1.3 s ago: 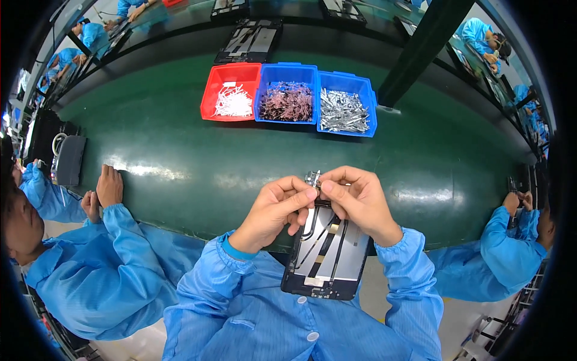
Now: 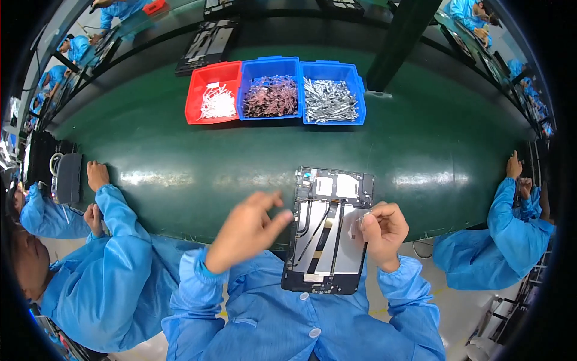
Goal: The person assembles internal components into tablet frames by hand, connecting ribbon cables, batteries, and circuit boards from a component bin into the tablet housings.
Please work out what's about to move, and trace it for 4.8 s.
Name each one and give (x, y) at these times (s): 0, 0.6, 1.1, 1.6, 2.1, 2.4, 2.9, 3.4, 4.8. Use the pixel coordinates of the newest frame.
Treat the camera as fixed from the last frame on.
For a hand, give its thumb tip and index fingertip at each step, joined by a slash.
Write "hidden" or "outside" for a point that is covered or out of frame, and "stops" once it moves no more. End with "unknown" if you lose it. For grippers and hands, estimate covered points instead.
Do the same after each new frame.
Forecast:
black open tablet assembly: (328, 231) (323, 239) (266, 171) (271, 165) (276, 168) (279, 170) (283, 173) (314, 212) (420, 66)
silver side button strip: (362, 219) (366, 205) (340, 227) (296, 224) (299, 226) (302, 227) (306, 222) (321, 219) hidden
left hand: (285, 216)/(279, 191) (318, 226)/(318, 224) (278, 202)/(272, 198) (295, 210)/(278, 196) (295, 206)/(278, 199) (296, 206)/(279, 199) (283, 197)/(279, 198) (293, 205)/(279, 173) (304, 127)/(293, 113)
right hand: (365, 214)/(368, 215) (371, 206)/(373, 207) (348, 223)/(349, 218) (299, 222)/(303, 219) (303, 226)/(309, 225) (306, 225)/(313, 226) (311, 210)/(312, 202) (319, 240)/(328, 198) (431, 92)/(428, 90)

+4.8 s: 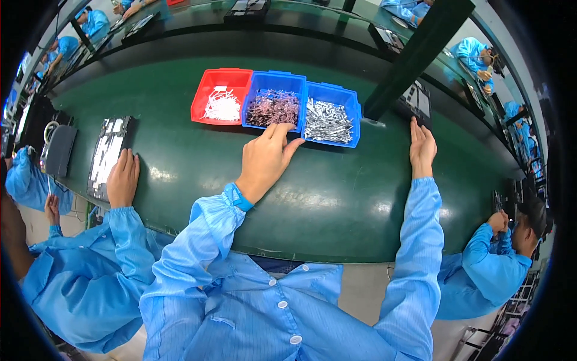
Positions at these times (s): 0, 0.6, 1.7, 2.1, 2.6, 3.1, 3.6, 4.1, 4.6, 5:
black open tablet assembly: (416, 101) (406, 94) stops
tiny dark component with pink tab: hidden hidden hidden hidden (267, 110) (299, 198) (297, 204) (299, 199) (298, 200) (302, 196)
left hand: (300, 142)/(293, 128) (297, 135)/(289, 133) (267, 119)/(262, 114) (265, 115)/(258, 115) (264, 113)/(262, 109) (293, 201)/(294, 193) (293, 209)/(293, 198) (294, 204)/(296, 196) (294, 202)/(292, 197) (297, 202)/(302, 189)
right hand: (423, 126)/(420, 124) (353, 139)/(357, 128) (364, 134)/(352, 136) (363, 134)/(351, 139) (366, 135)/(354, 139) (300, 209)/(306, 191) (302, 207)/(306, 204) (304, 204)/(311, 203) (300, 205)/(307, 204) (305, 202)/(312, 199)

